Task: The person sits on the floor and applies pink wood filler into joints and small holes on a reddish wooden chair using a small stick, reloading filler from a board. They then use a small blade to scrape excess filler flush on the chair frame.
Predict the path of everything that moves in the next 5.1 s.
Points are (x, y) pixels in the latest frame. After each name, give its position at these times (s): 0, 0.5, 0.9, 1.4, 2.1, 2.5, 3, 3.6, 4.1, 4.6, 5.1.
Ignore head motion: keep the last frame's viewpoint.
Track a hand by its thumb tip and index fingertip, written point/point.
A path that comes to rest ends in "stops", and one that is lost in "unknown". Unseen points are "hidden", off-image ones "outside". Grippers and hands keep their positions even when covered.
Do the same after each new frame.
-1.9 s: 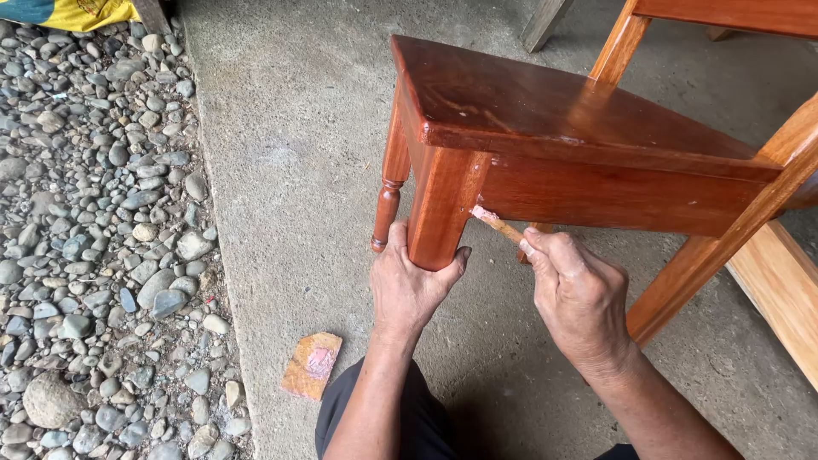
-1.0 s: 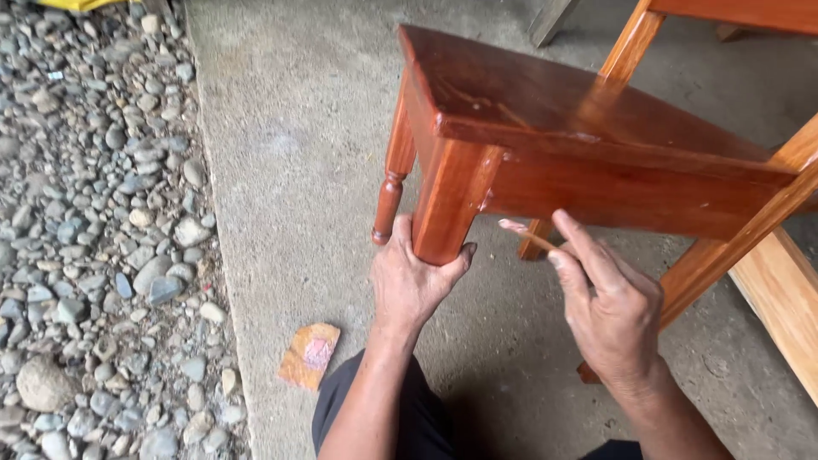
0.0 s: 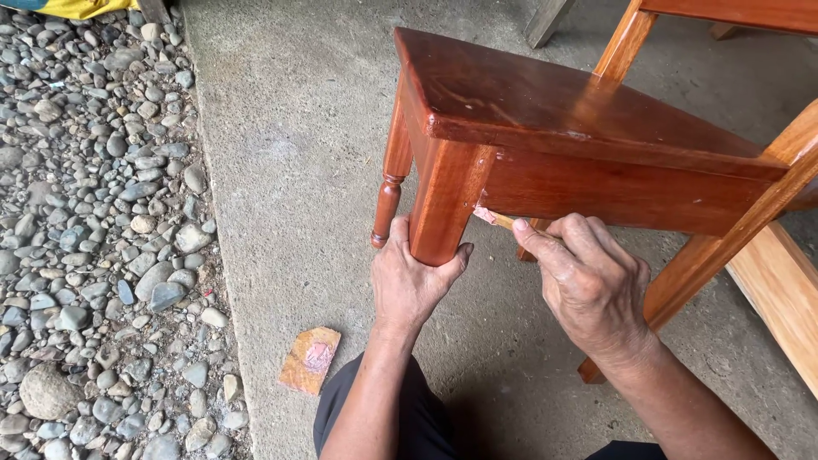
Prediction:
small wooden applicator stick: (505, 222) (505, 224) (506, 221) (505, 216) (520, 213) (517, 199) (523, 211) (517, 215) (507, 212) (502, 214) (501, 223)
right hand: (531, 241)/(519, 228) (528, 244)/(517, 235) (530, 239)/(517, 225) (525, 234)/(517, 220) (535, 238)/(531, 212) (532, 228)/(528, 211) (542, 240)/(536, 218) (521, 242)/(530, 216) (506, 235)/(515, 216) (508, 244)/(510, 218) (506, 264)/(509, 233)

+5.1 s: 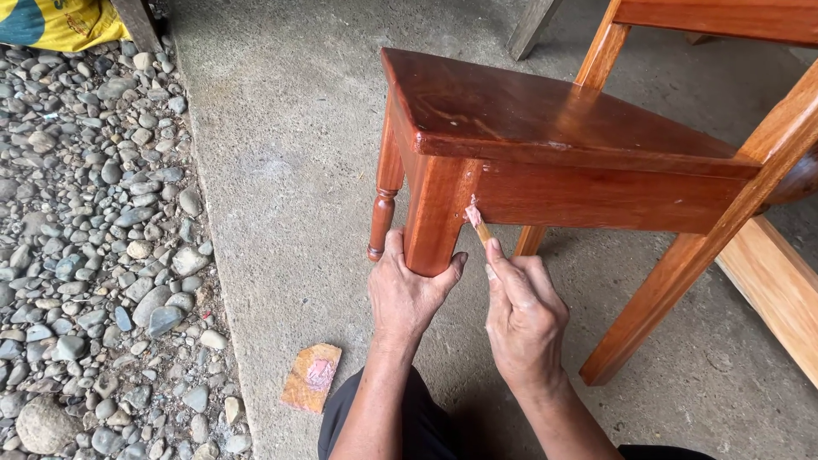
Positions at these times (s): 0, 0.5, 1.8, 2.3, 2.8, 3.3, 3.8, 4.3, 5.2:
small wooden applicator stick: (483, 231) (487, 222) (540, 235) (509, 223) (504, 203) stops
right hand: (491, 270)/(491, 241) (492, 263)/(493, 229) (555, 258)/(549, 232) (516, 246)/(517, 223) (516, 224)/(517, 209) (519, 224)/(525, 211) (512, 228)/(515, 213) (513, 229)/(515, 209) (515, 224)/(517, 206)

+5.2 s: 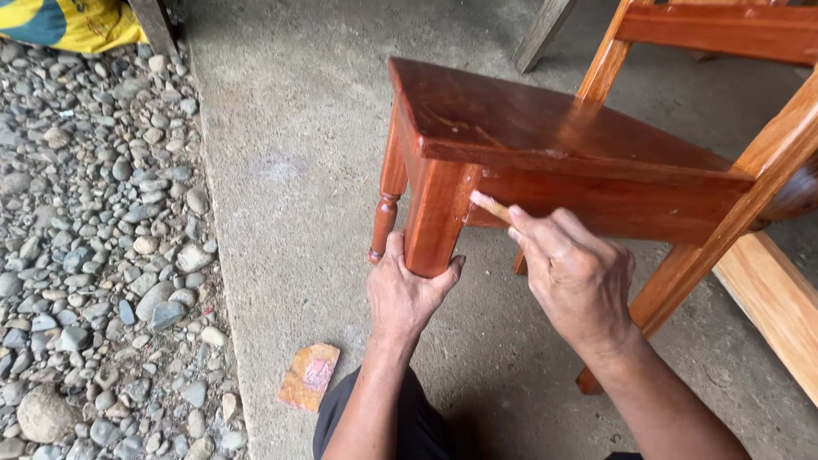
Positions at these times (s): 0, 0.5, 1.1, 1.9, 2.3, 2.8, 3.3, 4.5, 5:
small wooden applicator stick: (500, 211) (500, 237) (492, 232) (472, 246) (473, 252) (490, 286) (650, 275) (708, 314) (668, 304)
left hand: (460, 262)/(411, 236) (461, 261)/(411, 228) (463, 262)/(412, 231) (468, 278)/(408, 233) (469, 281)/(417, 230) (465, 281)/(407, 228) (450, 270)/(395, 232) (434, 293)/(385, 224) (292, 366)/(242, 326)
right hand: (514, 232)/(516, 214) (519, 261)/(516, 241) (508, 256)/(507, 235) (479, 269)/(476, 254) (482, 274)/(477, 259) (501, 302)/(493, 282) (609, 277)/(602, 271) (761, 304)/(725, 301) unknown

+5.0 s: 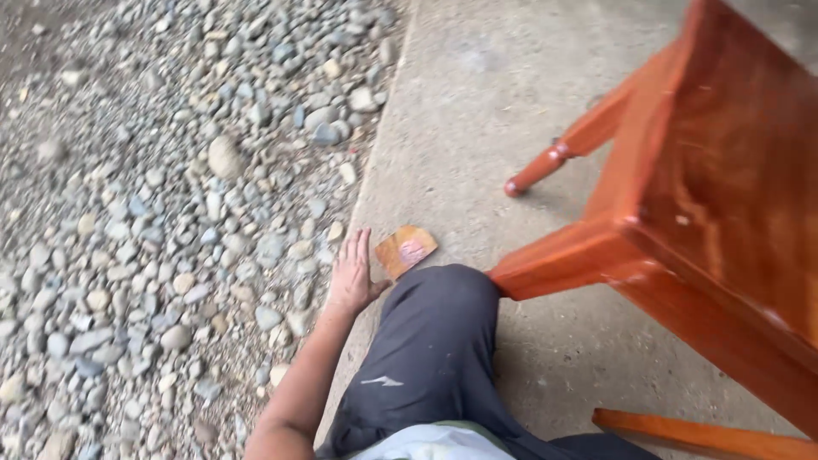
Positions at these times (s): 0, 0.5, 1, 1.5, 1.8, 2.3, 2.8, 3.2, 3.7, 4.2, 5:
small wooden applicator stick: outside outside (743, 414) outside (806, 450) (696, 420) outside (810, 434) (606, 366) (602, 388) (641, 422)
small wooden board with pink filler: (405, 250) (405, 250) (410, 243) (626, 259) (544, 226) (490, 237) (588, 309) (569, 235) (545, 242) (535, 236) (527, 234)
left hand: (388, 280)/(363, 226) (392, 293)/(365, 234) (411, 270)/(363, 231) (670, 430)/(568, 287) outside/(486, 207) (279, 389)/(461, 167) (470, 266)/(585, 283) (479, 300)/(643, 189) (431, 232)/(545, 146) (433, 223)/(542, 151) (427, 223)/(531, 149)

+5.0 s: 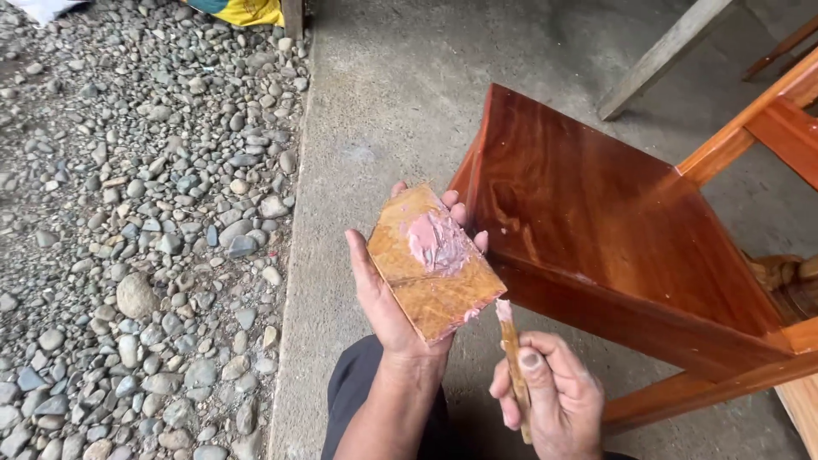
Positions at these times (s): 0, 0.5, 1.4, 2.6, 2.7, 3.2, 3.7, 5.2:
small wooden applicator stick: (514, 360) (501, 338) (488, 358) (501, 333) (503, 335) (548, 360) (516, 336) (515, 326)
left hand: (347, 232)/(403, 181) (347, 236)/(399, 187) (355, 234)/(408, 186) (353, 240)/(407, 191) (354, 240)/(407, 191) (356, 235)/(412, 187) (352, 237)/(405, 187) (365, 237)/(432, 212)
right hand: (528, 353)/(507, 342) (508, 356)/(516, 349) (495, 380)/(508, 369) (511, 359)/(515, 338) (515, 364)/(516, 344) (558, 369)/(554, 345) (524, 354)/(530, 338) (539, 343)/(543, 320)

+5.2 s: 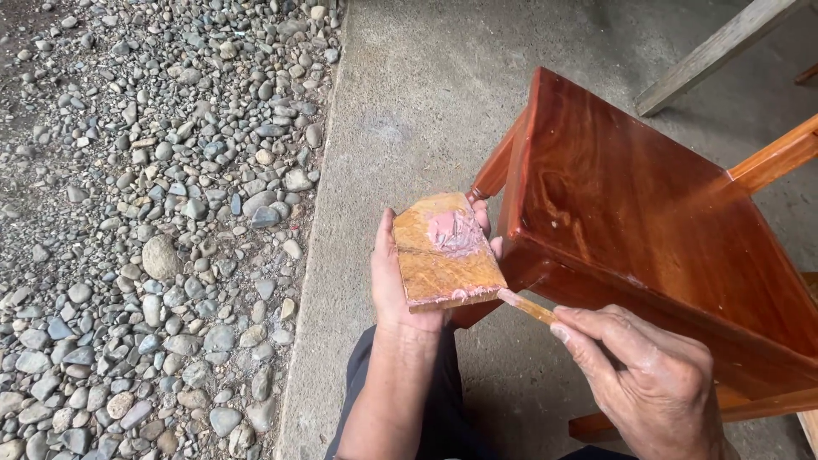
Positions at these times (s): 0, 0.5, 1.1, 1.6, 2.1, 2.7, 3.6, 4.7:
small wooden applicator stick: (537, 312) (521, 309) (521, 316) (521, 319) (510, 323) (570, 338) (593, 376) (607, 286)
small wooden board with pink filler: (446, 252) (453, 254) (454, 254) (448, 250) (454, 251) (396, 212) hidden (363, 323)
left hand: (385, 211)/(456, 189) (394, 209)/(462, 194) (389, 217)/(456, 196) (380, 205)/(437, 173) (391, 201)/(447, 160) (324, 178)/(392, 147) (339, 282)/(319, 286) (540, 244)/(453, 169)
right hand: (561, 330)/(567, 308) (550, 329)/(555, 309) (542, 335)/(547, 313) (544, 338)/(545, 312) (540, 342)/(536, 321) (585, 359)/(578, 330) (614, 394)/(601, 382) (610, 304)/(627, 280)

